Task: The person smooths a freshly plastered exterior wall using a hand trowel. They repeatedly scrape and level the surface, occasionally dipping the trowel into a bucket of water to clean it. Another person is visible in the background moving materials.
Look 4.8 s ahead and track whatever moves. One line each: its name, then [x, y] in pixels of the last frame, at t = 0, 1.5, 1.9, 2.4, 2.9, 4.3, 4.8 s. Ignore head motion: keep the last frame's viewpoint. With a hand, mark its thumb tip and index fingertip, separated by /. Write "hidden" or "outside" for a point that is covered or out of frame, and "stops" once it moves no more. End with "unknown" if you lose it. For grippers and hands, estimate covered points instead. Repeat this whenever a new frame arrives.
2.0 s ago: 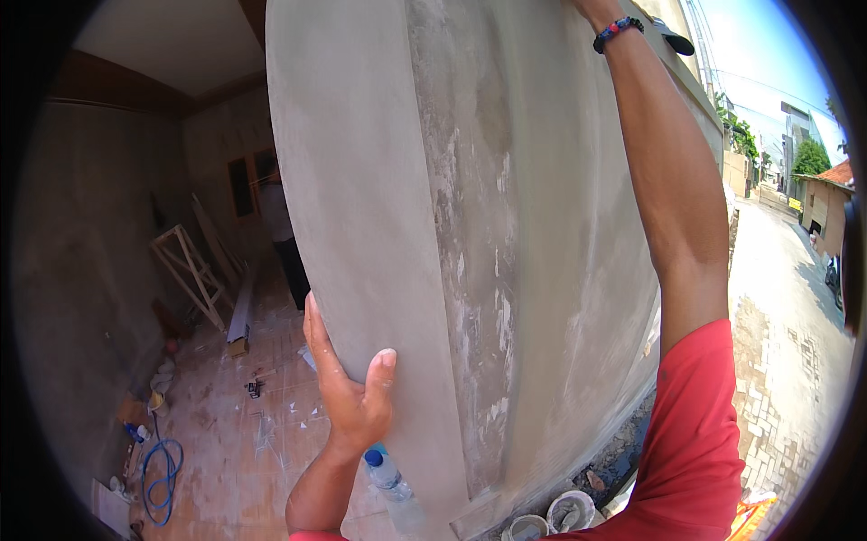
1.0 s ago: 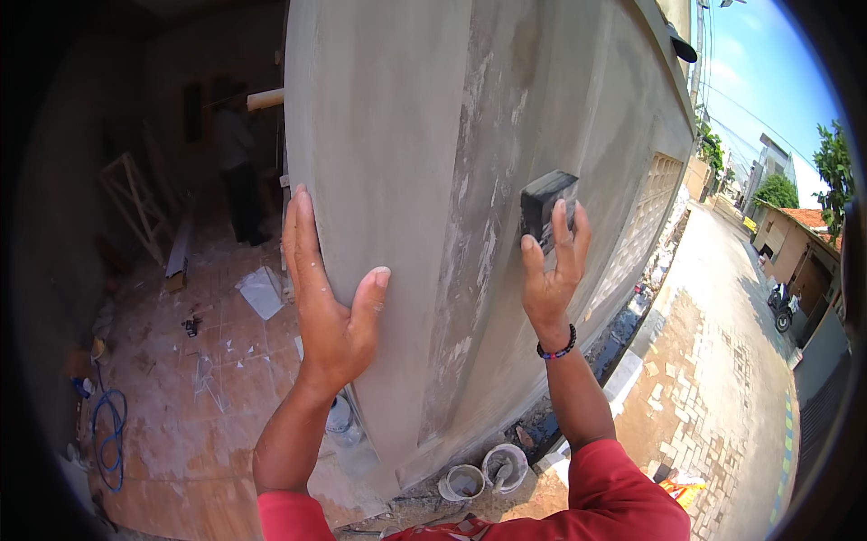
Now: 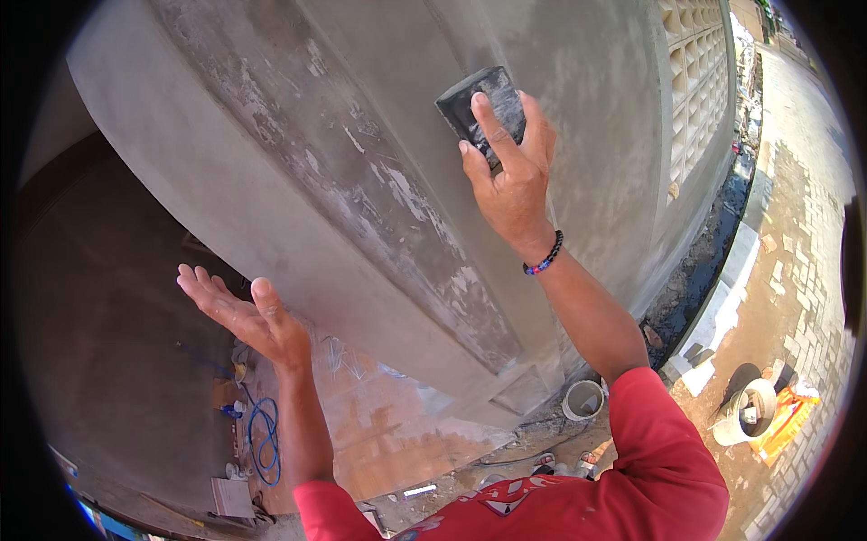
black rectangular sponge float: [482, 116] [527, 191] [531, 193] [509, 204] [493, 174] [601, 330] [591, 329]
left hand: [259, 274]/[194, 262] [361, 213]/[276, 172] [350, 204]/[270, 177] [363, 208]/[279, 170] [372, 210]/[285, 172] [476, 219]/[454, 148] [472, 202]/[455, 137]
right hand: [477, 171]/[482, 125] [509, 219]/[518, 182] [520, 215]/[528, 181] [503, 229]/[503, 197] [488, 195]/[474, 166] [592, 353]/[602, 325] [586, 351]/[598, 319]

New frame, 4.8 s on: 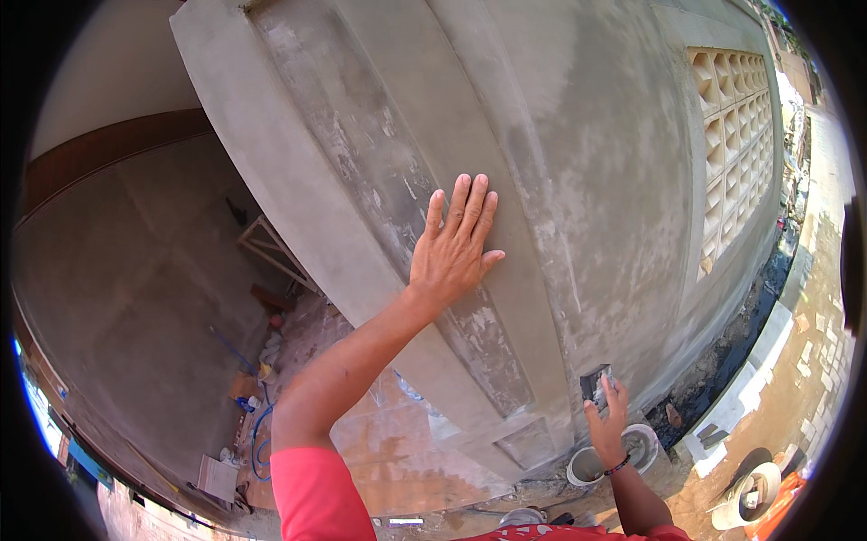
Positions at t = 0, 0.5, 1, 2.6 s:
black rectangular sponge float: [596, 387] [581, 363] [561, 332] [504, 259]
left hand: [498, 255]/[490, 198] [391, 237]/[347, 182] [375, 213]/[320, 164] unknown
right hand: [588, 407]/[603, 379] [423, 4]/outside [555, 355]/[559, 321] [476, 292]/[504, 258]

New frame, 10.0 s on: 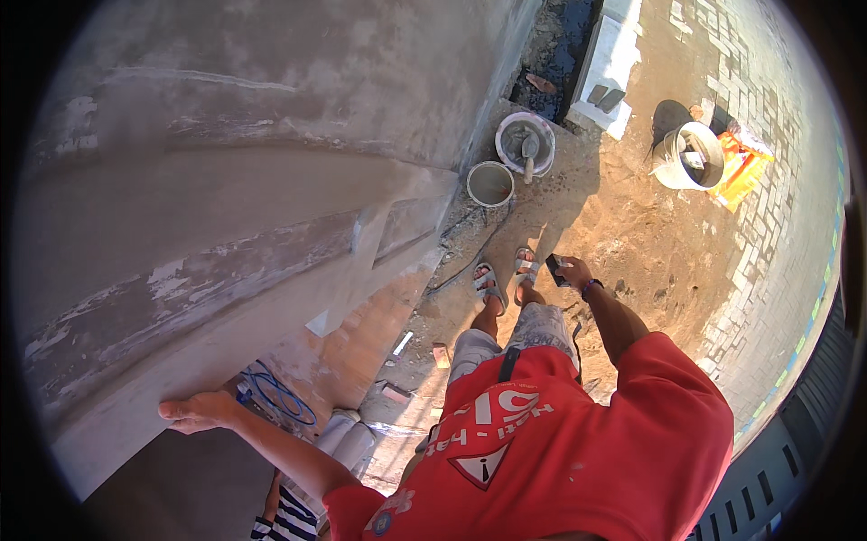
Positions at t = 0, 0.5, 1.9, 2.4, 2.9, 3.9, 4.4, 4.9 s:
black rectangular sponge float: [557, 269] [492, 203] hidden [723, 94] hidden hidden hidden hidden
left hand: [159, 409]/[161, 392] [131, 371]/[126, 358] [192, 400]/[174, 377] [209, 352]/[161, 349] [214, 366]/[162, 357] [213, 368]/[159, 363] stops
right hand: [552, 269]/[554, 260] [493, 214]/[496, 195] [617, 217]/[628, 203] unknown

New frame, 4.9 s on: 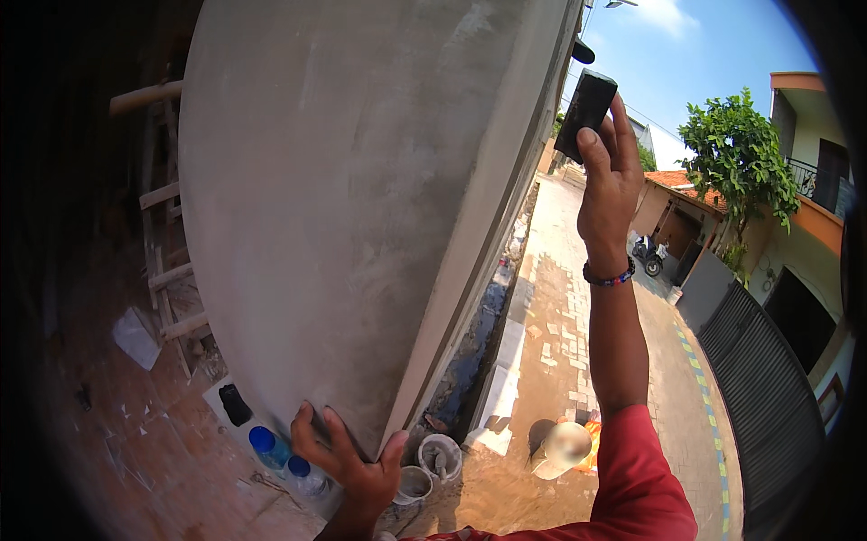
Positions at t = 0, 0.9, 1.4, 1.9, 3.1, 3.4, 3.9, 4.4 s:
black rectangular sponge float: [585, 116] [597, 14] [547, 147] [615, 31] [588, 65] [551, 195] [691, 91] [659, 90]
right hand: [580, 136]/[607, 104] [609, 41]/[594, 5] [566, 189]/[538, 149] [628, 67]/[606, 19] [606, 100]/[576, 61] [578, 231]/[545, 194] [703, 101]/[702, 70] [678, 130]/[663, 72]

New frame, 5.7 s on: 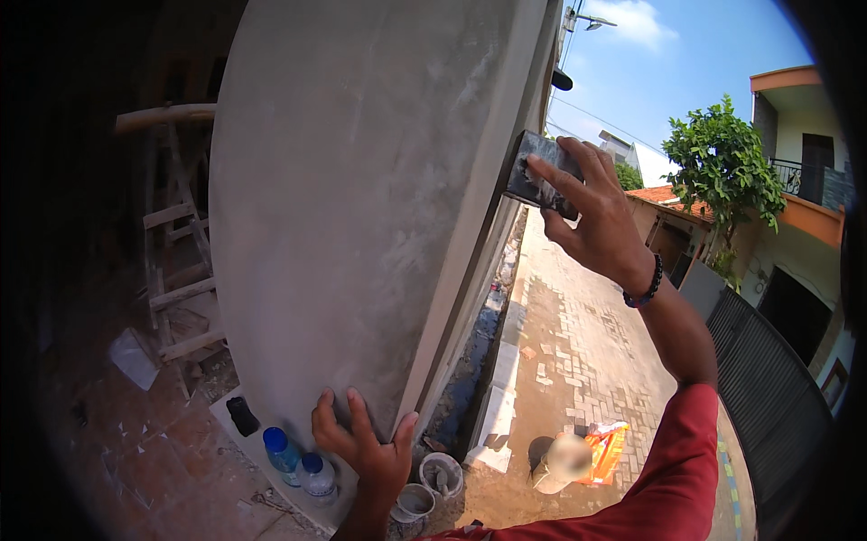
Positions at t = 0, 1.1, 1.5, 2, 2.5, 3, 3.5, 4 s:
black rectangular sponge float: [545, 174] [517, 207] [520, 176] [582, 158] [553, 95] [509, 275] [506, 250] [515, 223]
right hand: [560, 206]/[542, 151] [516, 209]/[534, 184] [517, 196]/[541, 165] [581, 196]/[590, 145] [568, 122]/[541, 79] [511, 308]/[508, 257] [511, 247]/[530, 224] [512, 227]/[525, 209]

